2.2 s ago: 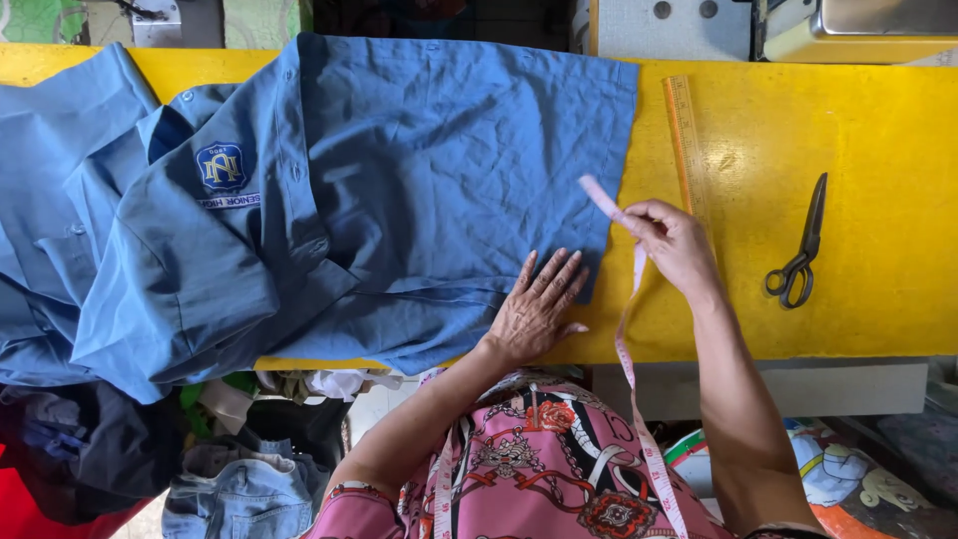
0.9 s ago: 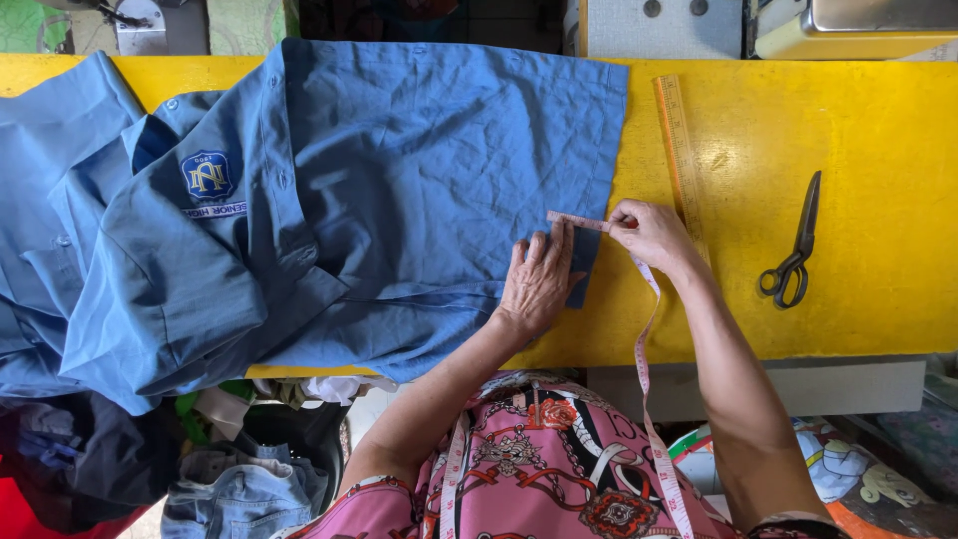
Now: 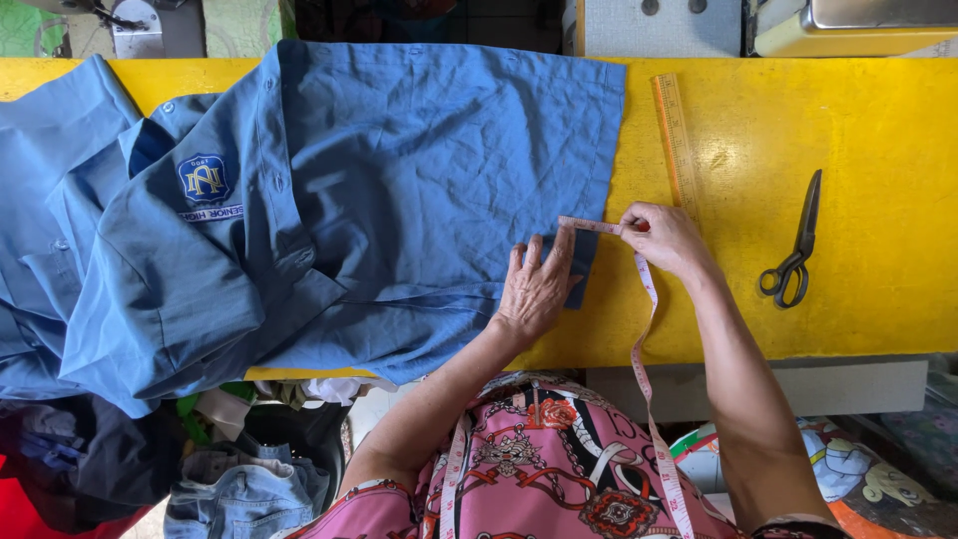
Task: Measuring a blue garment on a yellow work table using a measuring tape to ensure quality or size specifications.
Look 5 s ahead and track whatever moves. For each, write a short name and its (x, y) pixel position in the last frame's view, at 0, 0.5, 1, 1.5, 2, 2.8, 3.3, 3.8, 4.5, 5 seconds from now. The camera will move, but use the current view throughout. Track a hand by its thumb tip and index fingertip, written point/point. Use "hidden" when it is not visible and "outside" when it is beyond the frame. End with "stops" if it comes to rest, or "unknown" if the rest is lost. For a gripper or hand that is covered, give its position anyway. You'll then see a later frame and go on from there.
pink measuring tape: (647, 279) (648, 279) (647, 276) (631, 361) (620, 358) (641, 272) (649, 335) (566, 281) (574, 277) (576, 278)
red tailor's chalk: (639, 226) (637, 227) (614, 217) (590, 207) (577, 206) (625, 211) (624, 253) (623, 290) (621, 289) (603, 279)
left hand: (580, 274)/(570, 230) (579, 272)/(572, 226) (578, 270)/(572, 227) (581, 270)/(571, 230) (582, 270)/(570, 234) (580, 275)/(570, 232) (571, 284)/(564, 243) (540, 316)/(544, 292) (553, 316)/(556, 287) (558, 314)/(556, 278)
right hand: (620, 230)/(620, 233) (616, 229)/(618, 234) (641, 213)/(639, 198) (578, 213)/(588, 204) (560, 210)/(569, 208) (622, 184)/(623, 190) (613, 249)/(619, 239) (591, 283)/(598, 277) (602, 281)/(604, 276) (609, 277)/(616, 270)

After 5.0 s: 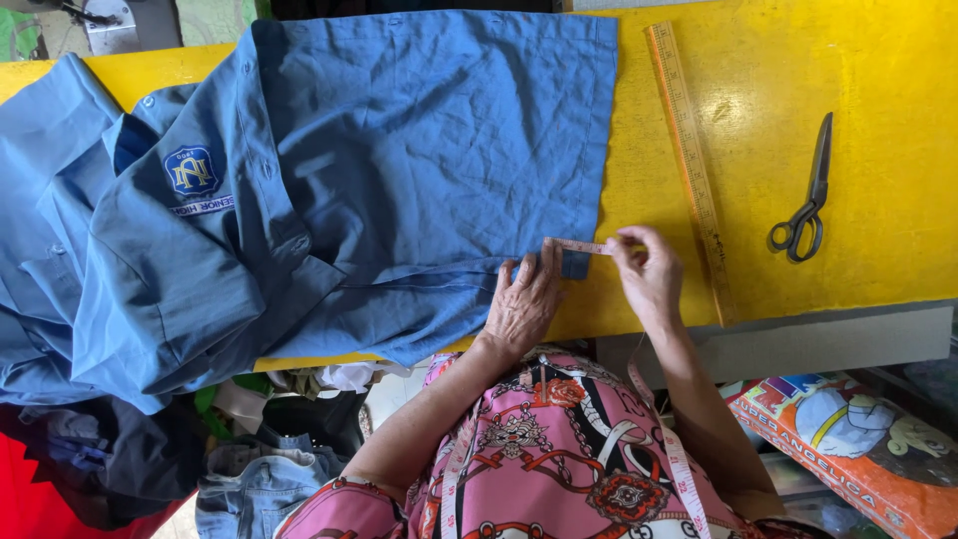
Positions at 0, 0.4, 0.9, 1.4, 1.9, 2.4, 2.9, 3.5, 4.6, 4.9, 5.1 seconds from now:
pink measuring tape: (581, 247) (567, 245) (674, 451) (569, 247) (580, 249) (566, 274) (571, 272) (572, 273) (685, 475) (569, 273) (603, 283)
red tailor's chalk: (608, 247) (589, 239) (544, 236) (567, 218) hidden hidden hidden hidden (552, 259) (616, 233) (671, 211)
left hand: (564, 286)/(559, 248) (565, 283)/(560, 247) (563, 283)/(558, 253) (563, 281)/(559, 248) (563, 291)/(558, 256) (542, 308)/(541, 281) (549, 302)/(549, 273) stops
right hand: (615, 244)/(621, 237) (587, 239)/(591, 226) (550, 228)/(563, 225) (580, 204)/(577, 201) (599, 257)/(611, 240) (589, 277)/(590, 274) (593, 275)/(594, 273) (594, 275)/(598, 274) (541, 261)/(549, 255) (580, 224)/(585, 219) (653, 198)/(664, 193)

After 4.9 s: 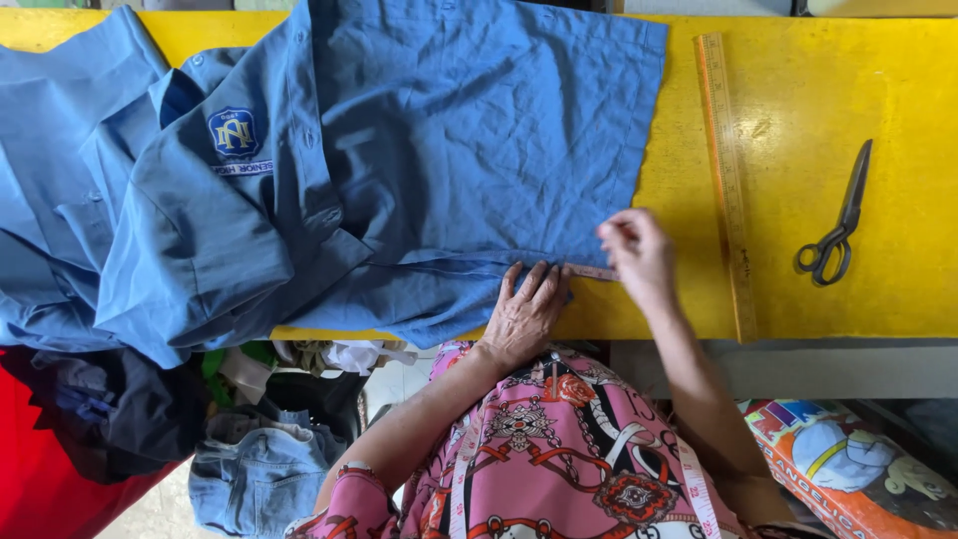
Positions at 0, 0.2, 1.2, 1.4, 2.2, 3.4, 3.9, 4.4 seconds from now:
blue school shirt with crest: (401, 168) (404, 168) (388, 181) (341, 191) outside (174, 219) (157, 228) (94, 314)
pink measuring tape: (594, 273) (629, 285) (292, 474) (292, 474) (292, 474) (292, 474) (292, 474) hidden
red tailor's chalk: (646, 236) (703, 217) (689, 216) stops
left hand: (561, 300)/(568, 269) (567, 302)/(570, 267) (341, 190)/(350, 176) (246, 127)/(240, 124) unknown
right hand: (607, 226)/(612, 221) (681, 207)/(693, 203) (520, 311)/(531, 284) (470, 269)/(478, 249) (473, 373)/(524, 189) (356, 285)/(356, 255) (397, 194)/(375, 167) (333, 484)/(338, 486)

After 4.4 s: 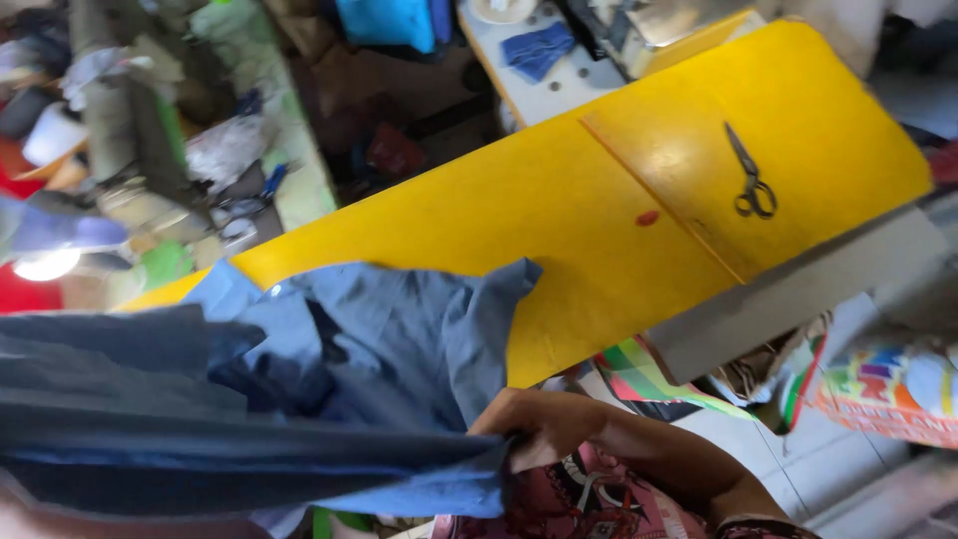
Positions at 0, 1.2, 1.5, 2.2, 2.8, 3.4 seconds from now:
blue school shirt with crest: (284, 419) (388, 332) (400, 304) (410, 291) (455, 306) (455, 306)
right hand: (494, 463)/(498, 461) (601, 412)/(600, 399) (623, 437)/(616, 422) (664, 511)/(660, 502) outside (925, 494)/(913, 486)

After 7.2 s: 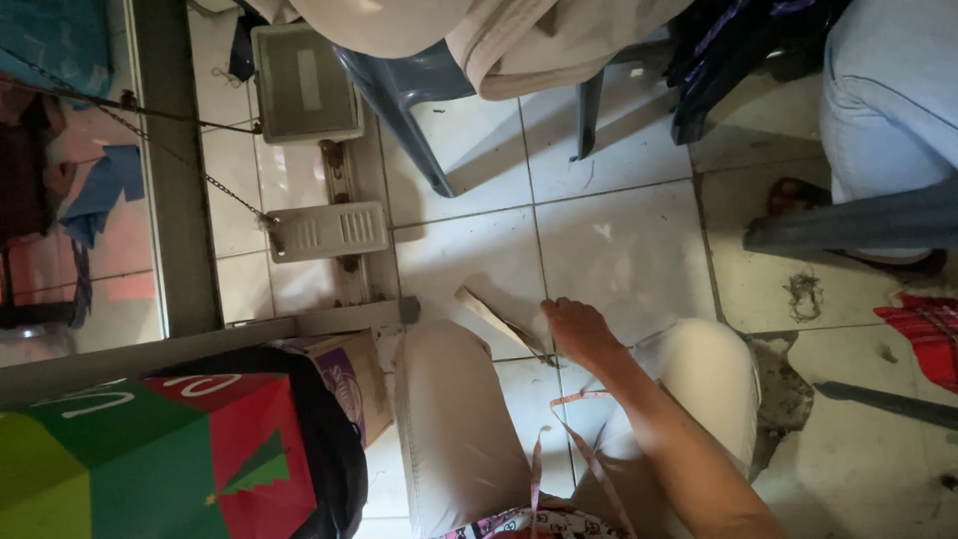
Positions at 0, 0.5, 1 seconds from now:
right hand: (558, 327)/(547, 311) (561, 329)/(552, 308) (541, 385)/(527, 374)

